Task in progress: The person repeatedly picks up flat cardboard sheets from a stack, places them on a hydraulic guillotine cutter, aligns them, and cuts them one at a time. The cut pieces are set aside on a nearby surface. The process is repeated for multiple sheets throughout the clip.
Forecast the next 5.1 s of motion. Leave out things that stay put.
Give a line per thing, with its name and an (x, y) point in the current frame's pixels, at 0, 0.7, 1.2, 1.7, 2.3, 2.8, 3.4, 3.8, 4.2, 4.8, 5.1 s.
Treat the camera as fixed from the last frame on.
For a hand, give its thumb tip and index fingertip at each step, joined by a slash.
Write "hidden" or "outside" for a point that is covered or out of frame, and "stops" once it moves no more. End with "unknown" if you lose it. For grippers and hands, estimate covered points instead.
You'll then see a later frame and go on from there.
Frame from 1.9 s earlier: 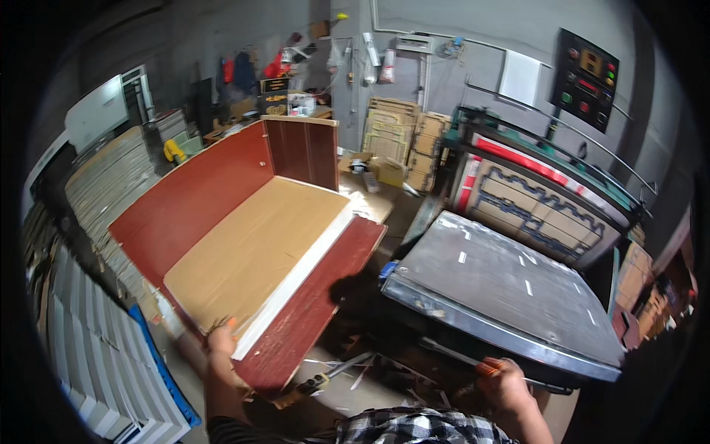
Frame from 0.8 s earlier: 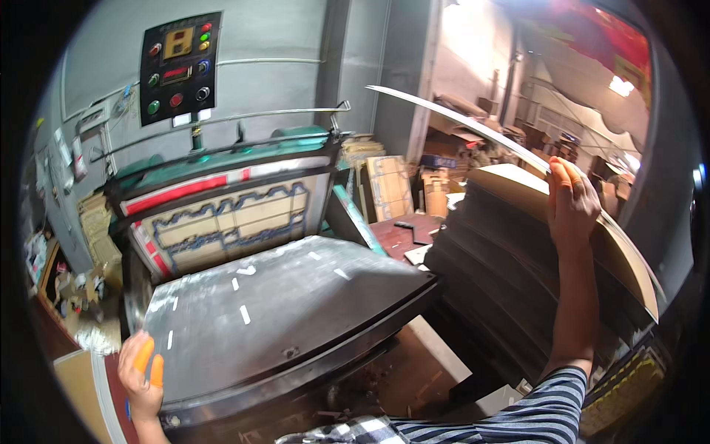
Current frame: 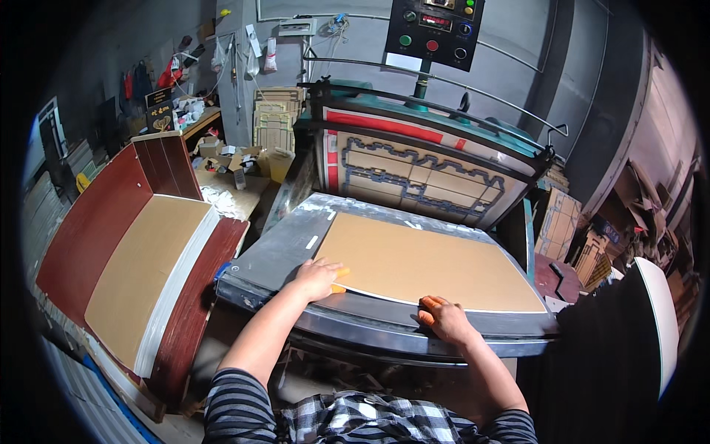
tan cardboard sheet: (424, 263) (413, 252) (416, 253) (419, 255) (415, 252) (418, 256) (405, 252) (410, 252) hidden hidden hidden
left hand: (342, 291)/(346, 271) (317, 269)/(321, 251) (343, 276)/(336, 255) (343, 278)/(339, 259) (375, 294)/(374, 270) (395, 315)/(391, 292) (400, 315)/(397, 289) (402, 312)/(399, 286) (418, 161)/(413, 152) (434, 230)/(436, 221) (432, 202)/(433, 193)
right hand: (418, 316)/(422, 304) (377, 298)/(392, 281) (378, 307)/(396, 288) (388, 306)/(402, 287) (385, 299)/(398, 276) (440, 286)/(449, 278) (461, 87)/(462, 59) (471, 103)/(476, 74) (556, 283)/(568, 255) (530, 319)/(541, 305) (529, 321)/(539, 308)

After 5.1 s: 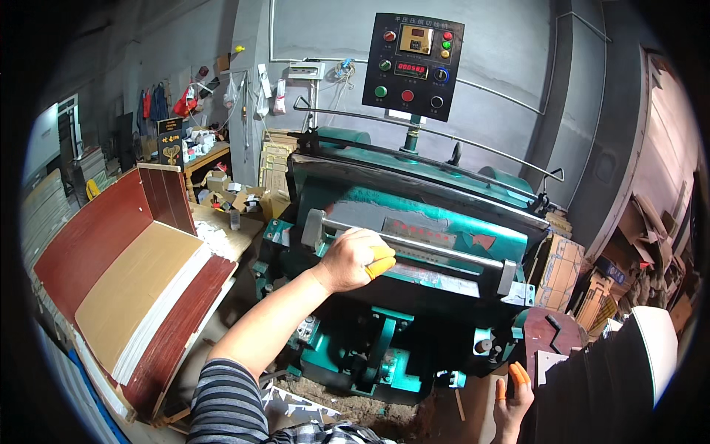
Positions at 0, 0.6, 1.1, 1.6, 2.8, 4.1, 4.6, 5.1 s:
tan cardboard sheet: hidden (389, 285) (363, 349) (259, 308) (136, 288) stops
tan cardboard sheet: (660, 342) (660, 342) (660, 342) (660, 342) (660, 342) (407, 313) (391, 308) (389, 306)
left hand: (389, 262)/(390, 253) (372, 258)/(368, 228) (295, 402)/(302, 368) (153, 298)/(156, 299) (126, 340)/(123, 327) (312, 332)/(314, 311) (309, 332)/(306, 306) (356, 343)/(351, 318)
right hand: (503, 381)/(514, 368) (515, 424)/(525, 416) (397, 424)/(415, 400) (304, 369)/(282, 339) (585, 393)/(611, 374) (402, 349)/(407, 348) (379, 338)/(379, 336) (371, 334)/(378, 324)

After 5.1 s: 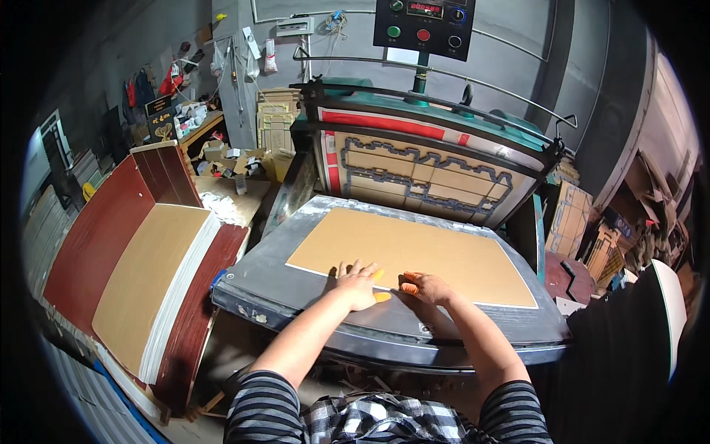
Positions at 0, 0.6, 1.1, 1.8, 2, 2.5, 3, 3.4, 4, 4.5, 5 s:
left hand: (388, 297)/(379, 271) (386, 300)/(375, 277) (397, 291)/(391, 269) (412, 286)/(415, 282) (413, 299)/(413, 283) (418, 296)/(413, 279) (425, 301)/(420, 282) (429, 150)/(421, 138) (440, 276)/(441, 266) (451, 230)/(455, 212) (370, 237)/(363, 210)
right hand: (401, 286)/(406, 274) (440, 292)/(439, 274) (443, 84)/(446, 47) (455, 77)/(453, 42) (452, 73)/(446, 38) (444, 83)/(446, 60) (467, 73)/(468, 45) (562, 259)/(570, 226) (522, 306)/(534, 281) (527, 333)/(539, 317) (518, 363)/(530, 351)

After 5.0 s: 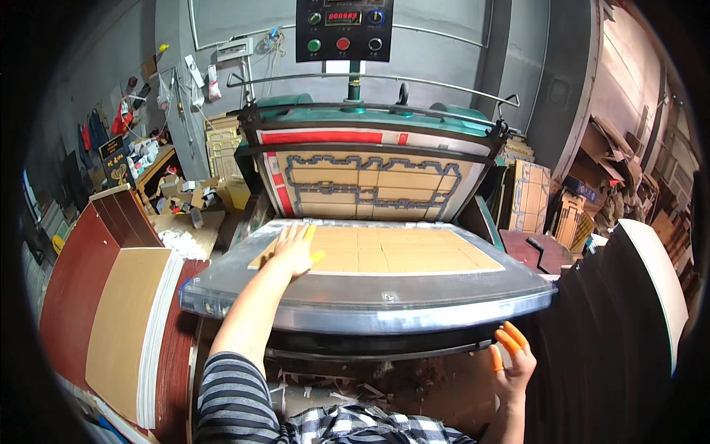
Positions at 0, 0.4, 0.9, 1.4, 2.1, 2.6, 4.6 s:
tan cardboard sheet: (375, 250) (364, 314) (222, 293) (113, 326) (126, 321) stops
tan cardboard sheet: (660, 272) (660, 272) (660, 272) (660, 272) (660, 272) (677, 323) (360, 263)
left hand: (322, 253)/(311, 228) (297, 390)/(298, 350) (131, 323)/(141, 315) (118, 410)/(110, 394) (127, 366)/(126, 360) (185, 293)/(182, 280) (306, 304)/(300, 286)
right hand: (490, 350)/(500, 336) (407, 370)/(422, 328) (327, 342)/(297, 318) (141, 337)/(132, 325) (521, 328)/(536, 301) (662, 340)/(675, 328) (380, 297)/(380, 296)

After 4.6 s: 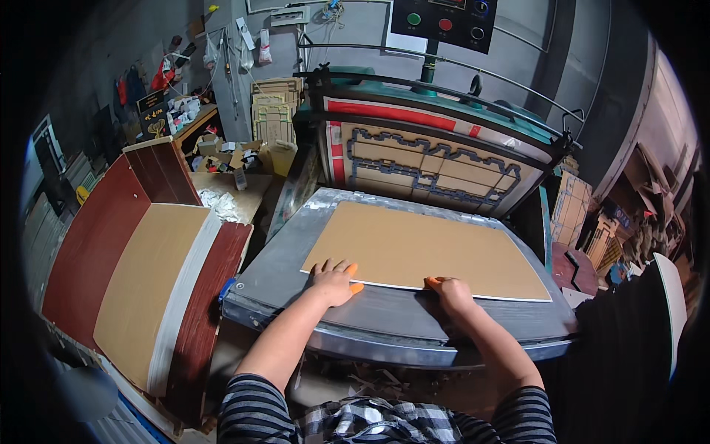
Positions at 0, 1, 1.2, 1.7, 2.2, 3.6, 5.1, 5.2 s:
tan cardboard sheet: (422, 251) (448, 245) (440, 242) (412, 244) (428, 236) hidden (158, 276) (65, 322)
left hand: (357, 286)/(351, 266) (417, 309)/(404, 281) (420, 313)/(410, 287) (424, 316)/(418, 289) (429, 294)/(420, 271) (475, 171)/(478, 152) (106, 300)/(119, 283) (68, 341)/(67, 317)
right hand: (434, 288)/(433, 286) (425, 291)/(423, 278) (440, 228)/(442, 205) (466, 71)/(470, 45) (514, 104)/(517, 72) (548, 342)/(555, 332) (300, 318)/(275, 290) (203, 297)/(181, 275)

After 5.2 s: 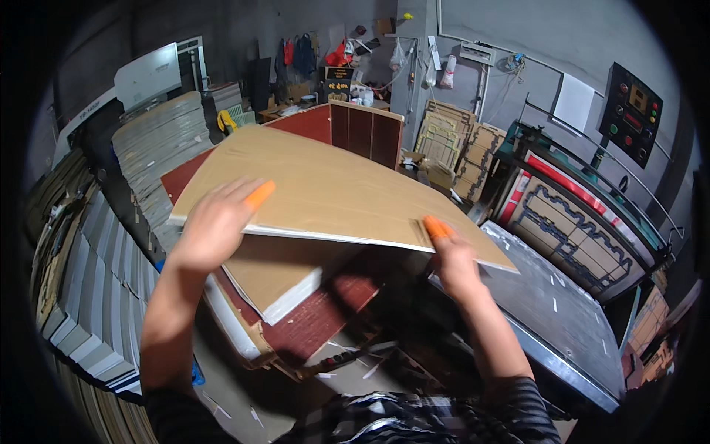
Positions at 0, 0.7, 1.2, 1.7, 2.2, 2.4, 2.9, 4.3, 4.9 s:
tan cardboard sheet: (338, 194) (296, 217) (490, 238) stops
tan cardboard sheet: hidden hidden hidden hidden (594, 297) (564, 310) (553, 298) (553, 297) (544, 292)
left hand: (243, 216)/(267, 193) (282, 276)/(280, 269) (318, 231)/(314, 218) (512, 241)/(516, 227) (547, 295)/(554, 282) (520, 301)/(516, 294) (511, 303)/(505, 286) (545, 333)/(541, 313) (547, 335)/(539, 312)
right hand: (435, 253)/(425, 228) (417, 377)/(413, 363) unknown

